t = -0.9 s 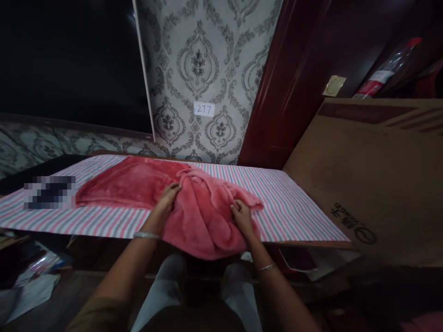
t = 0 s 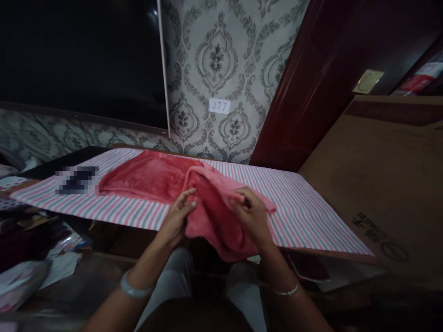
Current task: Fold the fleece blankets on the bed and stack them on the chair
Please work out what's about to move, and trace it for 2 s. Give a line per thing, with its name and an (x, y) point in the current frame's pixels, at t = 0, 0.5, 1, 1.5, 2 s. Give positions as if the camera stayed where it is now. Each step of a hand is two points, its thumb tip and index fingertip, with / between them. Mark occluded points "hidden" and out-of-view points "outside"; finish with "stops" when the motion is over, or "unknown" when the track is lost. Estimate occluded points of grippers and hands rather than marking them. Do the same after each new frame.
left hand: (199, 203)/(194, 191) (206, 204)/(199, 189) (199, 203)/(193, 189) (181, 180)/(181, 180) (179, 171)/(176, 169)
right hand: (233, 199)/(231, 199) (214, 221)/(208, 214) (229, 214)/(222, 208) (241, 234)/(230, 223) (280, 231)/(272, 221)

